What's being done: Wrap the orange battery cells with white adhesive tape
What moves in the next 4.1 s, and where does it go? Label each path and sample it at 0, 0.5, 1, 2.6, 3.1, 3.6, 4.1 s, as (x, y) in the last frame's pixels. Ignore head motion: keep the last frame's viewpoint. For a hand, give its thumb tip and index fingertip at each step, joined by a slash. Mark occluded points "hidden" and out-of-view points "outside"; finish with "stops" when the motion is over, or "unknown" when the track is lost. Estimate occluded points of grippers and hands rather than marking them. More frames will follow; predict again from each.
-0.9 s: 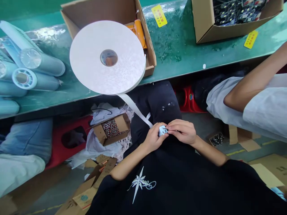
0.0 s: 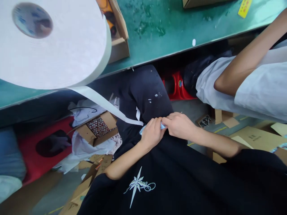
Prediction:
light blue handheld fan housing: (155, 127) (158, 129) (157, 136) hidden hidden (120, 128) (107, 157)
orange battery cell: hidden hidden (153, 140) hidden hidden hidden (122, 150)
left hand: (166, 125)/(163, 119) (163, 130)/(160, 127) (157, 141)/(159, 129) unknown
right hand: (168, 122)/(164, 123) (161, 126)/(165, 126) (149, 120)/(157, 123) unknown

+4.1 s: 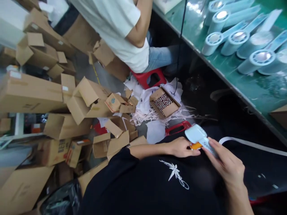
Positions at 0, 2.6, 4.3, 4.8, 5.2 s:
light blue handheld fan housing: (201, 140) (193, 117) outside stops
right hand: (205, 148)/(209, 140) (196, 119)/(199, 118) outside unknown

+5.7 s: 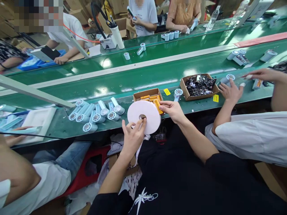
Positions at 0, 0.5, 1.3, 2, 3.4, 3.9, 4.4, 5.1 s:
white adhesive tape roll: (144, 117) (143, 112) (145, 103) (146, 103) (146, 103) (146, 103) (146, 103) (127, 105)
light blue handheld fan housing: (178, 95) (178, 95) (178, 95) (184, 99) (179, 94) (162, 67) stops
orange battery cell: (158, 106) (165, 102) (210, 103) (213, 100) hidden hidden (163, 68) (163, 68)
left hand: (141, 129)/(147, 117) (143, 125)/(152, 113) (174, 103)/(170, 98) (182, 95)/(182, 95) (186, 105)/(189, 103) unknown
right hand: (159, 105)/(157, 100) (162, 106)/(160, 97) (197, 109)/(193, 109) (196, 106)/(197, 101) (180, 102)/(181, 99) (165, 72)/(165, 73) (168, 102)/(168, 104) (150, 141)/(152, 144)

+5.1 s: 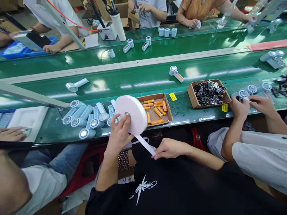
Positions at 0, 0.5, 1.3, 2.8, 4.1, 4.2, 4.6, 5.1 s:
white adhesive tape roll: (130, 115) (85, 112) (135, 117) (154, 117) stops
light blue handheld fan housing: (114, 105) (114, 105) (114, 105) (133, 100) (149, 89) (149, 88) (148, 87) (154, 82)
orange battery cell: hidden hidden (154, 111) hidden (151, 85) (151, 84) (154, 82) (160, 79)
left hand: (132, 129)/(132, 116) (115, 129)/(96, 118) (131, 129)/(140, 119) (134, 105)/(134, 98) (149, 86)/(148, 86) (149, 85)/(148, 85) (151, 83)/(149, 83) (149, 126)/(153, 113)
right hand: (157, 159)/(158, 161) (147, 119)/(146, 118) (153, 115)/(152, 111) unknown

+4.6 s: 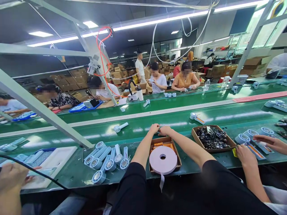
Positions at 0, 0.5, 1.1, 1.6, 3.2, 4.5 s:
white adhesive tape roll: (163, 159) (163, 160) (155, 151) (133, 149) (155, 153) (162, 148)
light blue handheld fan housing: (158, 131) (175, 122) stops
orange battery cell: (168, 126) (179, 120) stops
left hand: (160, 127)/(158, 127) (159, 170)/(163, 156) (157, 168)/(156, 150) (141, 162)/(134, 149) (145, 164)/(158, 155) (127, 171)/(128, 168)
right hand: (159, 135)/(159, 132) (188, 153)/(187, 157) (177, 158)/(171, 153) (164, 168)/(165, 170) unknown

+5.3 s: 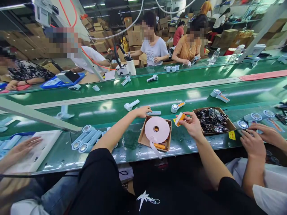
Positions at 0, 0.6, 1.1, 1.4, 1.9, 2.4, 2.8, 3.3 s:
white adhesive tape roll: (157, 130) (157, 130) (157, 130) (157, 130) (157, 130) (157, 130) (147, 119) (140, 136)
light blue handheld fan housing: (152, 113) (153, 112) (156, 111) (156, 112) (156, 110) (162, 111) stops
orange battery cell: (180, 119) (156, 105) (159, 106) (159, 108) (159, 111) (167, 112) stops
left hand: (147, 115)/(152, 113) (149, 113)/(152, 114) (153, 113)/(153, 113) (153, 114)/(154, 114) (157, 107)/(158, 108) (153, 134)/(158, 130) (149, 137)/(150, 124) (145, 153)/(144, 138)
right hand: (179, 121)/(183, 114) (157, 106)/(156, 103) (159, 108)/(158, 105) (159, 111)/(158, 108) (160, 113)/(158, 111) (177, 125)/(174, 123) (168, 136)/(166, 135) (157, 141)/(151, 135)

